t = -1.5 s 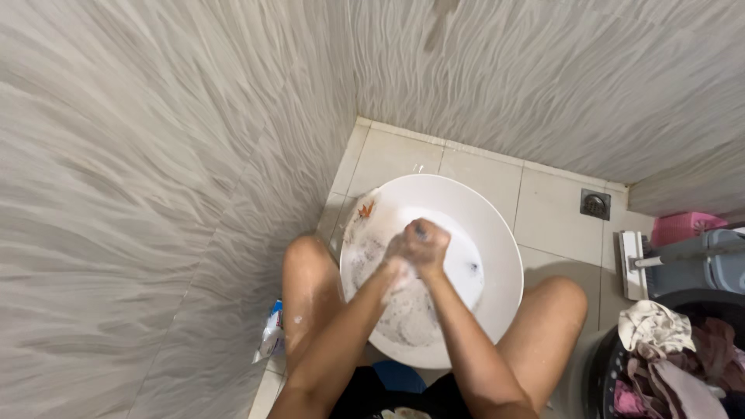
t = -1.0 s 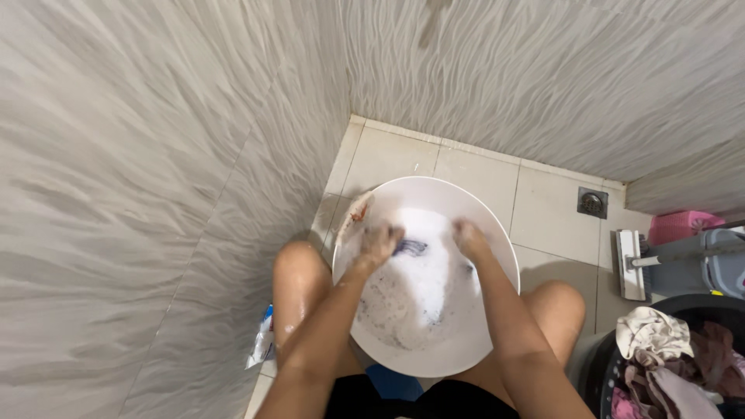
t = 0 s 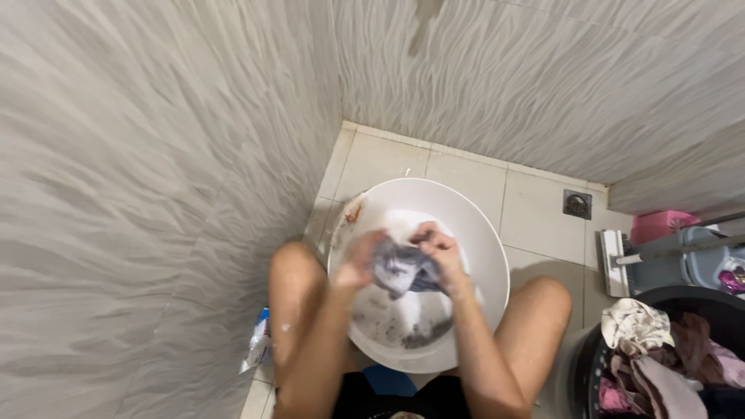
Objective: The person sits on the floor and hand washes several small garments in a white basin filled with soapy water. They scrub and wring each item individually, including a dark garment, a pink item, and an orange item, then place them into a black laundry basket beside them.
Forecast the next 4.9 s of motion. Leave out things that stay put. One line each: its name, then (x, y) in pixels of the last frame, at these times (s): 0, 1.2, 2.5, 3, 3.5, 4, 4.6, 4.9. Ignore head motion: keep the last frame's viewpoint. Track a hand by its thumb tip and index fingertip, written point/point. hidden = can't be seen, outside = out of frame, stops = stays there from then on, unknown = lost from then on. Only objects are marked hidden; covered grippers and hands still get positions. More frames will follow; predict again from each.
dark gray-purple garment: (404, 268) (416, 260) (406, 267) (410, 242) (404, 262) (393, 243) (413, 267) (415, 265)
left hand: (380, 261)/(387, 246) (411, 239)/(415, 238) (402, 239)/(415, 242) (362, 202)/(369, 206) (425, 230)/(427, 234) (390, 225)/(394, 218) (421, 230)/(426, 230) (410, 243)/(405, 245)
right hand: (417, 249)/(415, 249) (404, 228)/(406, 232) (405, 250)/(406, 255) (468, 241)/(469, 260) (436, 269)/(435, 236) (408, 225)/(408, 224) (411, 212)/(415, 210) (428, 233)/(432, 247)

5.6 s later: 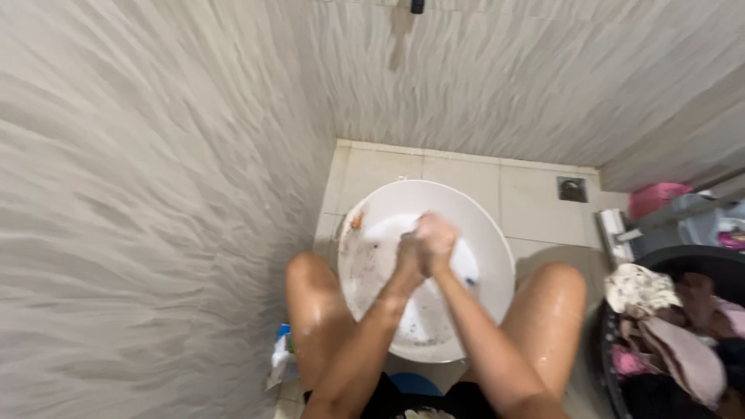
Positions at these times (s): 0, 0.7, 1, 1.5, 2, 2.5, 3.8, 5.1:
dark gray-purple garment: (421, 247) (431, 227) (451, 232) (434, 258) (431, 249) (441, 266) (414, 237) (396, 271)
left hand: (440, 235)/(437, 240) (427, 226)/(437, 231) (440, 226)/(441, 229) (400, 229)/(395, 230) (363, 215)/(374, 211) (434, 243)/(444, 247) (414, 218)/(421, 218) (408, 274)/(404, 280)
right hand: (432, 217)/(431, 220) (414, 230)/(418, 225) (430, 215)/(431, 215) (452, 206)/(448, 218) (481, 249)/(472, 240) (437, 219)/(438, 222) (410, 223)/(412, 218) (422, 258)/(423, 256)

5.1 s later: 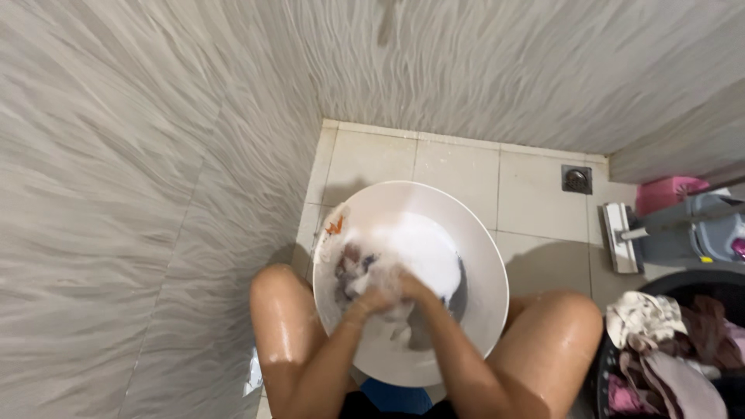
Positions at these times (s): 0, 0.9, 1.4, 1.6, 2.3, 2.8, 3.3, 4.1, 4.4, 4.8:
dark gray-purple garment: (382, 286) (409, 287) (398, 266) (432, 268) (410, 267) (403, 269) (426, 293) (439, 294) (407, 312) (419, 287)
left hand: (395, 290)/(390, 295) (393, 275)/(401, 277) (411, 246)/(420, 246) (431, 279)/(437, 280) (385, 245)/(400, 247) (401, 245)/(414, 248) (425, 261)/(424, 263) (421, 254)/(429, 259) (425, 254)/(422, 257) (404, 260)/(417, 277)
right hand: (410, 274)/(412, 269) (434, 226)/(439, 227) (398, 252)/(400, 244) (431, 216)/(428, 216) (423, 286)/(415, 258) (401, 249)/(411, 237) (425, 243)/(422, 240) (399, 249)/(407, 259) (413, 242)/(414, 250) (448, 204)/(451, 221)

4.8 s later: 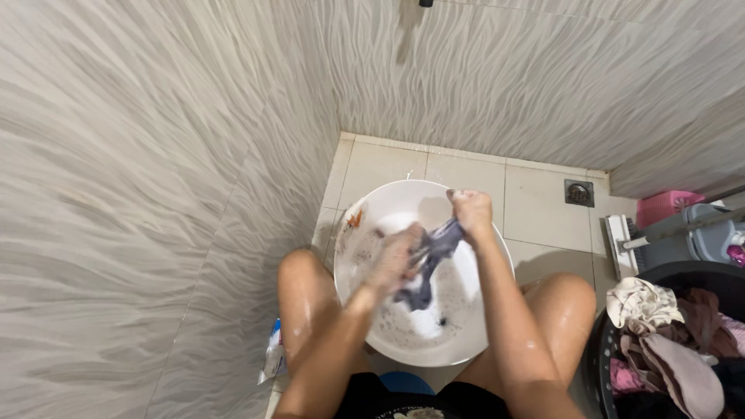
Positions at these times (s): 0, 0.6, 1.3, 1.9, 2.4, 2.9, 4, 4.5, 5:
dark gray-purple garment: (428, 258) (421, 274) (420, 265) (400, 229) (407, 291) (415, 252) (410, 242) (406, 243) (421, 259)
left hand: (416, 228)/(428, 245) (413, 230)/(416, 232) (417, 232)/(420, 242) (381, 240)/(380, 237) (418, 313)/(417, 316) (384, 225)/(390, 227) (401, 244)/(388, 216) (425, 242)/(422, 234) (426, 244)/(424, 241)
right hand: (455, 188)/(457, 203) (412, 242)/(413, 240) (408, 231)/(409, 231) (420, 217)/(430, 218) (402, 282)/(400, 282) (428, 239)/(424, 237) (431, 249)/(424, 227) (405, 225)/(409, 225) (420, 218)/(420, 233)

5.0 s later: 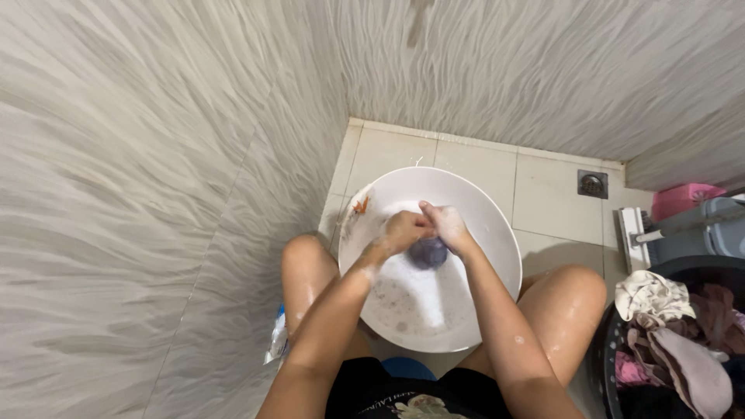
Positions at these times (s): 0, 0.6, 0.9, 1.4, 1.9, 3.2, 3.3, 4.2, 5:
dark gray-purple garment: (427, 250) (442, 252) (418, 240) (412, 226) (388, 275) (409, 262) (416, 255) (445, 244) (407, 224)
left hand: (433, 235)/(431, 232) (425, 231)/(433, 233) (418, 233)/(422, 233) (414, 262)/(412, 257) (414, 297)/(411, 286) (422, 234)/(422, 237) (410, 229)/(413, 233) (450, 253)/(450, 266) (383, 205)/(395, 203)
right hand: (428, 209)/(427, 224) (416, 209)/(417, 217) (418, 205)/(419, 217) (436, 198)/(438, 201) (419, 292)/(424, 289) (425, 218)/(425, 234) (439, 226)/(437, 241) (454, 195)/(453, 199) (420, 236)/(422, 217)

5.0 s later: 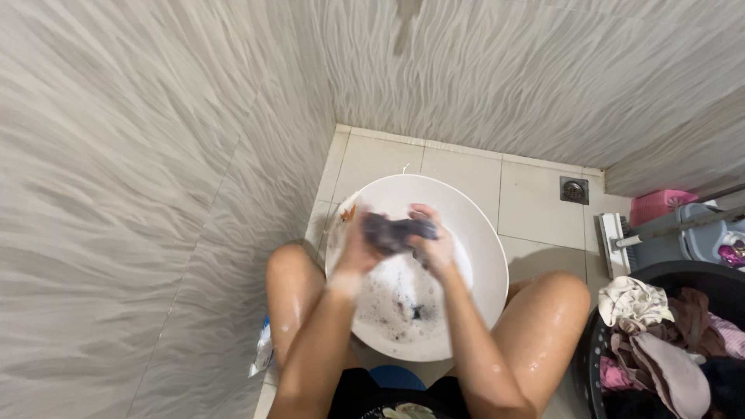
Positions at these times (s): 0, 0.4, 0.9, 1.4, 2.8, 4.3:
dark gray-purple garment: (396, 232) (407, 239) (408, 237) (402, 297) (450, 225) (685, 325)
left hand: (371, 213)/(384, 210) (412, 230)/(419, 226) (380, 237)/(382, 237) (406, 298)/(403, 296) (460, 200)/(453, 194) (410, 283)/(397, 269)
right hand: (409, 243)/(412, 225) (403, 216)/(402, 220) (437, 226)/(442, 226) (403, 304)/(401, 301) (424, 231)/(429, 214) (440, 237)/(435, 228)

